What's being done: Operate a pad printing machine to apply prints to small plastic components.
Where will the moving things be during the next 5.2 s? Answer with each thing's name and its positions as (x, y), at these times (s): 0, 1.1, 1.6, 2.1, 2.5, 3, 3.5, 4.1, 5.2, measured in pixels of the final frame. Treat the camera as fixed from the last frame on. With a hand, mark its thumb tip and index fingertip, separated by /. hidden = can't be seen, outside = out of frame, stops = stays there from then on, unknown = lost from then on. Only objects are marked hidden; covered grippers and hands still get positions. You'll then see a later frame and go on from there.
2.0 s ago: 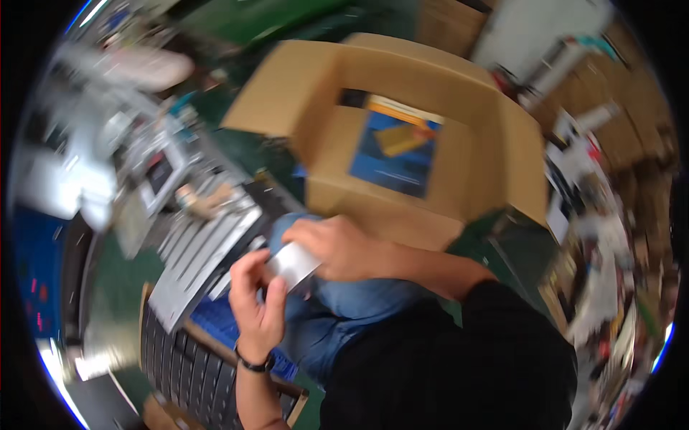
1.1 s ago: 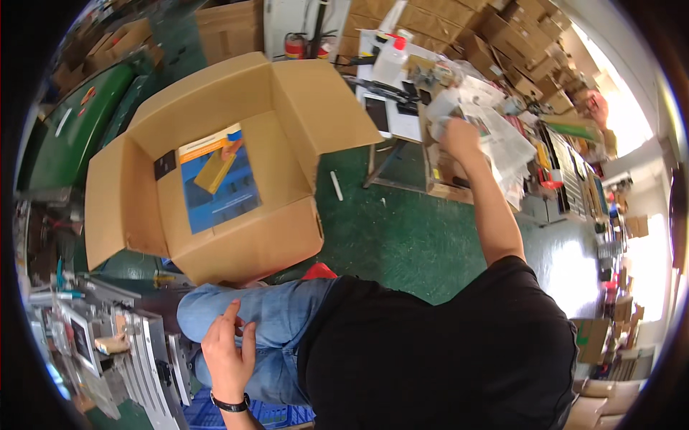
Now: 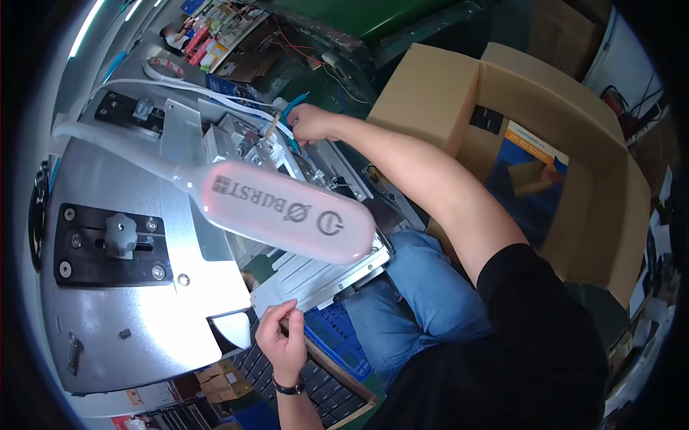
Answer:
teal T-handle hex key: (289, 111) (333, 84) (325, 98) (328, 95) (318, 94) (319, 97) (317, 99) (325, 103) hidden
left hand: (301, 317)/(297, 306) (233, 180)/(237, 169) (242, 191)/(240, 174) (239, 188)/(242, 171) (232, 188)/(234, 173) (239, 188)/(241, 171) (237, 187)/(240, 170) (242, 186)/(244, 172) (249, 384)/(208, 396)
right hand: (300, 139)/(293, 138) (348, 53)/(346, 73) (337, 69)/(334, 86) (334, 69)/(341, 85) (323, 65)/(334, 83) (322, 73)/(339, 86) (319, 77)/(331, 87) (345, 66)/(342, 84) (339, 70)/(373, 68)

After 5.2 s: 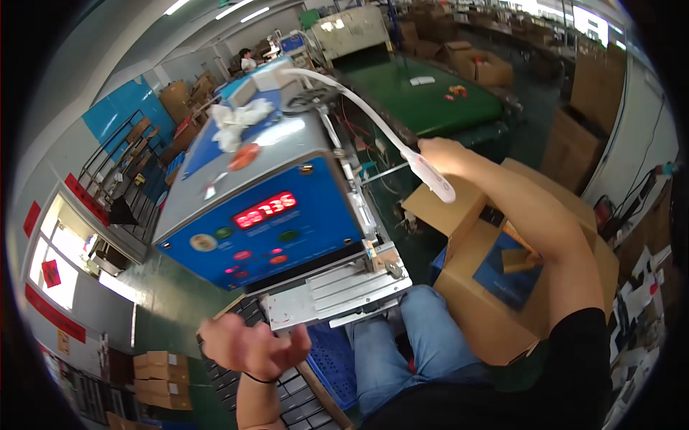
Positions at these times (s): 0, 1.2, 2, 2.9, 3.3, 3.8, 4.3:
teal T-handle hex key: hidden (412, 144) (359, 170) hidden hidden hidden hidden
left hand: (298, 331)/(263, 322) (266, 277)/(168, 238) (254, 276)/(166, 243) (283, 255)/(202, 209) (300, 252)/(229, 206) (300, 255)/(231, 217) (304, 261)/(218, 234)
right hand: (408, 153)/(426, 159) (427, 135)/(424, 134) (371, 173)/(364, 164) (435, 300)/(434, 292) (430, 314)/(430, 305) (422, 315)/(421, 304) (425, 319)/(423, 311)

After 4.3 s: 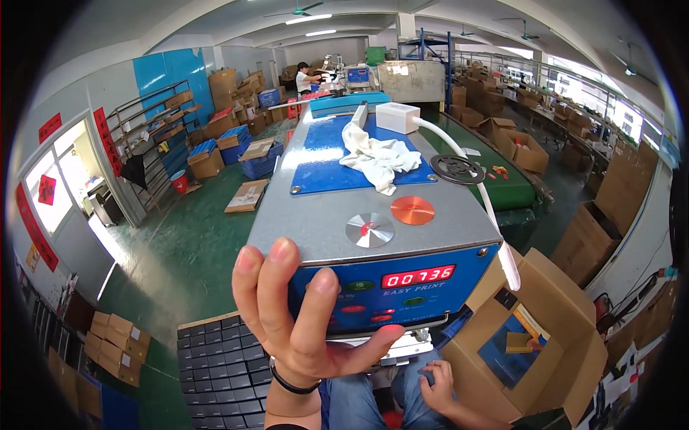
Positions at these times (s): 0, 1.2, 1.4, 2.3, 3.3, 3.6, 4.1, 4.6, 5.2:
left hand: (400, 319)/(338, 275) (400, 310)/(363, 253) (386, 310)/(350, 254) (399, 304)/(332, 229) (409, 300)/(359, 226) (401, 289)/(355, 221) (402, 286)/(356, 222) (379, 289)/(330, 235) (383, 291)/(322, 234)
right hand: (422, 380)/(423, 372) (445, 370)/(443, 366) (484, 354)/(481, 354) (551, 352)/(554, 318) outside (236, 129)/(239, 112) (514, 233)/(489, 210) (466, 288)/(454, 215) (456, 284)/(456, 216)

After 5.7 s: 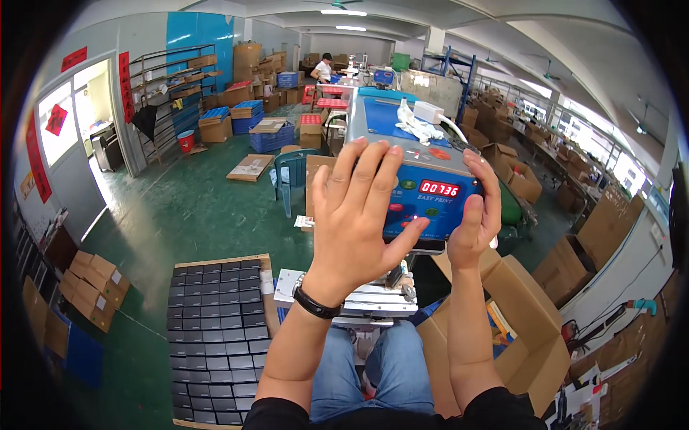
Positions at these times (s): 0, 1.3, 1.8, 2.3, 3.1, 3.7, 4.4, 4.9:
left hand: (417, 216)/(401, 152) (417, 224)/(392, 162) (423, 239)/(386, 160) (413, 226)/(384, 155) (430, 230)/(409, 167) (428, 231)/(404, 176) (416, 262)/(420, 246) (378, 376)/(366, 377)
right hand: (473, 197)/(468, 163) (461, 221)/(471, 171) (450, 229)/(466, 177) (439, 221)/(464, 173) (476, 199)/(473, 165) (472, 207)/(470, 170) (459, 201)/(460, 163) (467, 203)/(462, 164)

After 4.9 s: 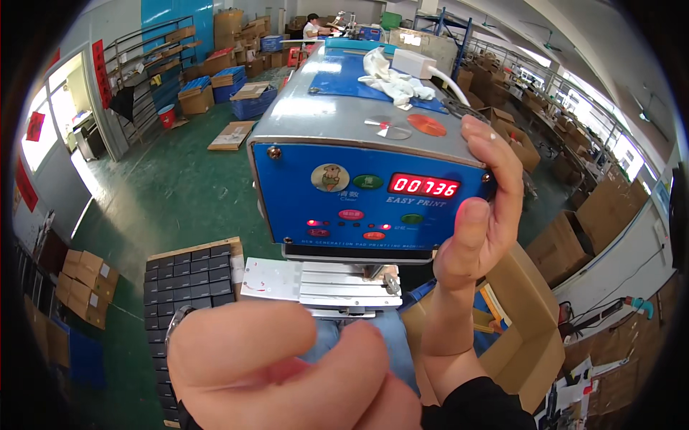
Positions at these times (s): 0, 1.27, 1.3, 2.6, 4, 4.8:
left hand: outside outside/(262, 409) outside/(265, 400) (387, 227)/(328, 118) (388, 240)/(320, 114) (386, 228)/(338, 122)
right hand: (469, 205)/(465, 140) (483, 199)/(470, 136) (484, 199)/(471, 136) unknown

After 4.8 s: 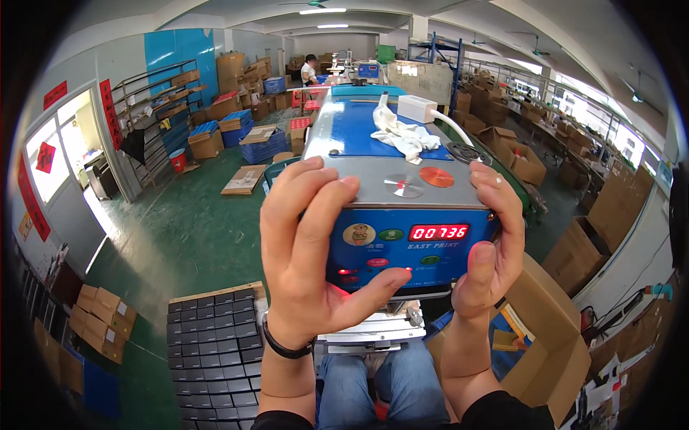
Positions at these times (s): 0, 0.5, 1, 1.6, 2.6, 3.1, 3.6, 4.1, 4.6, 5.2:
small black plastic component: hidden hidden hidden hidden (247, 340) (246, 345) (238, 349) (294, 339) (306, 353) (378, 337)
left hand: (406, 269)/(357, 182) (406, 265)/(362, 177) (400, 268)/(357, 182) (253, 353)/(229, 328) (269, 356)/(249, 350) (259, 354)/(239, 353) (248, 349)/(229, 347) (289, 343)/(281, 338) (303, 359)/(293, 349) (393, 341)/(386, 326)
right hand: (480, 249)/(476, 190) (484, 243)/(479, 182) (487, 246)/(480, 184) (466, 230)/(462, 174) (425, 351)/(425, 340) (398, 393)/(397, 387) (409, 370)/(408, 357) (414, 312)/(418, 289) (413, 310)/(418, 294) (402, 323)/(414, 306)

